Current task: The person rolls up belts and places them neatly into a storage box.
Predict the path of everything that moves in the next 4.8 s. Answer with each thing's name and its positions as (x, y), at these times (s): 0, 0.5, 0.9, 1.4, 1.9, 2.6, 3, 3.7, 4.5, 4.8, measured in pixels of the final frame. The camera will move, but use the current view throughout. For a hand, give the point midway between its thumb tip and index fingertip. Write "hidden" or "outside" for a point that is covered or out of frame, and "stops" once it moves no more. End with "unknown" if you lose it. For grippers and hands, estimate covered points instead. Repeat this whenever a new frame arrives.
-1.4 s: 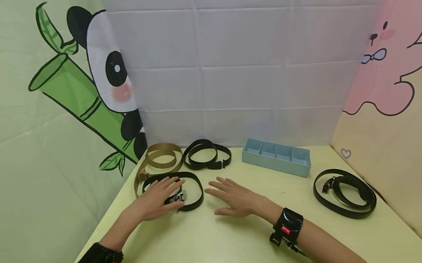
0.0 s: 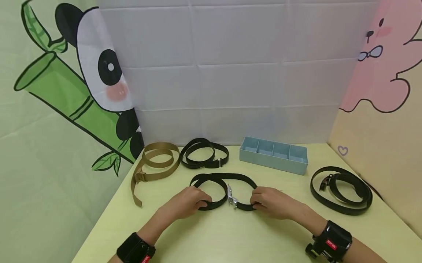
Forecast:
black belt with silver buckle: (224, 191) (240, 193) (239, 194) (236, 192) (242, 191) (240, 189) (240, 190) (240, 197) (244, 198) (244, 198)
left hand: (199, 205) (205, 207) (206, 208) (212, 209) (216, 206) (208, 189) (207, 193) (207, 189) (220, 211) (220, 213)
right hand: (247, 206) (284, 203) (288, 205) (259, 200) (222, 206) (232, 194) (236, 195) (228, 211) (227, 211) (226, 207)

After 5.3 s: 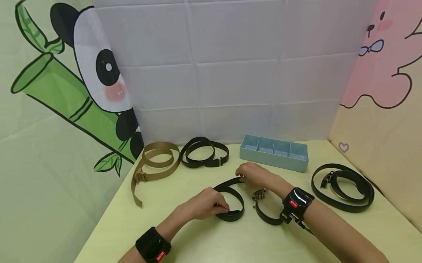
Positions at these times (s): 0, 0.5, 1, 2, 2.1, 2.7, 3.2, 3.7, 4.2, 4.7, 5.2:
black belt with silver buckle: (244, 200) (251, 205) (258, 205) (248, 207) (248, 207) (248, 207) (248, 208) (254, 208) stops
right hand: (232, 179) (252, 182) (276, 183) (231, 195) (230, 195) (230, 189) (233, 186) (253, 183) (258, 183) (252, 184) unknown

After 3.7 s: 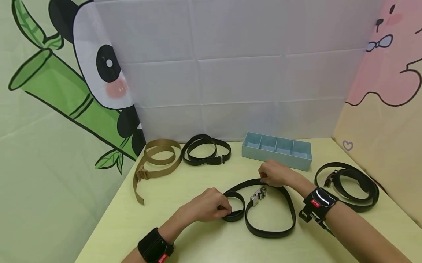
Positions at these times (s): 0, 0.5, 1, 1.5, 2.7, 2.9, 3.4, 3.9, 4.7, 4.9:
black belt with silver buckle: (256, 207) (258, 207) (257, 207) (256, 207) (253, 208) (255, 209) (257, 208) (251, 200) (234, 198) (232, 195)
left hand: (222, 214) (221, 215) (223, 214) (223, 214) (224, 218) (220, 216) (218, 204) (220, 202) (220, 195) (221, 196)

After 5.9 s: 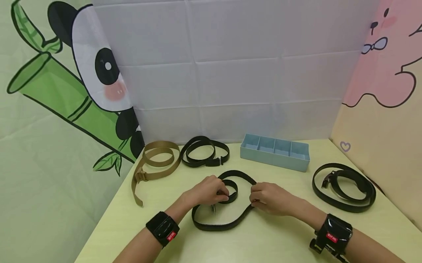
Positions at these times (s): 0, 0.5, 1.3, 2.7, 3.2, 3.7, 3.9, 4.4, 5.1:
black belt with silver buckle: (227, 200) (226, 203) (224, 202) (217, 203) (215, 201) (215, 200) (215, 200) (217, 199) (222, 200)
left hand: (221, 200) (223, 203) (224, 203) (228, 206) (231, 209) (231, 209) (230, 207) (190, 183) (204, 179)
right hand: (245, 205) (226, 226) (246, 194) (240, 206) (236, 209) (234, 208) (234, 208) (235, 209) (235, 216)

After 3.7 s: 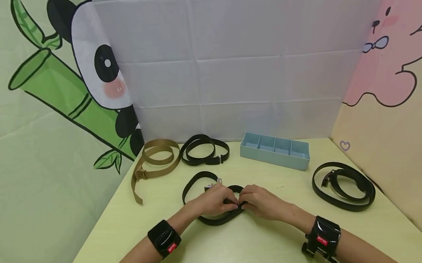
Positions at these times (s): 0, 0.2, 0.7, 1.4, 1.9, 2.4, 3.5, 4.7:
black belt with silver buckle: (215, 199) (215, 199) (217, 198) (223, 199) (232, 198) (234, 200) (239, 198) (240, 200)
left hand: (232, 207) (231, 205) (191, 181) (204, 177) (231, 174) (221, 183) (214, 195) (220, 198)
right hand: (234, 206) (234, 206) (236, 208) (235, 214) (235, 214) stops

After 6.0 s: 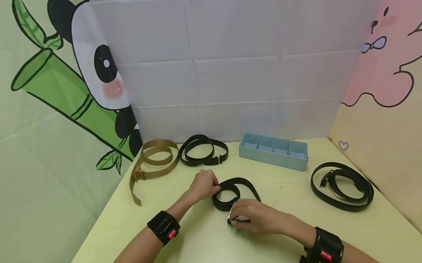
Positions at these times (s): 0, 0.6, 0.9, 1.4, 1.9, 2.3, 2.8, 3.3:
black belt with silver buckle: (232, 197) (228, 203) (229, 202) (225, 206) (221, 207) (222, 206) (224, 206) (227, 204)
left hand: (213, 189) (214, 188) (214, 188) (214, 189) (214, 193) (215, 195) (220, 191) (195, 195)
right hand: (227, 224) (234, 212) (246, 199) (237, 210) (229, 213) stops

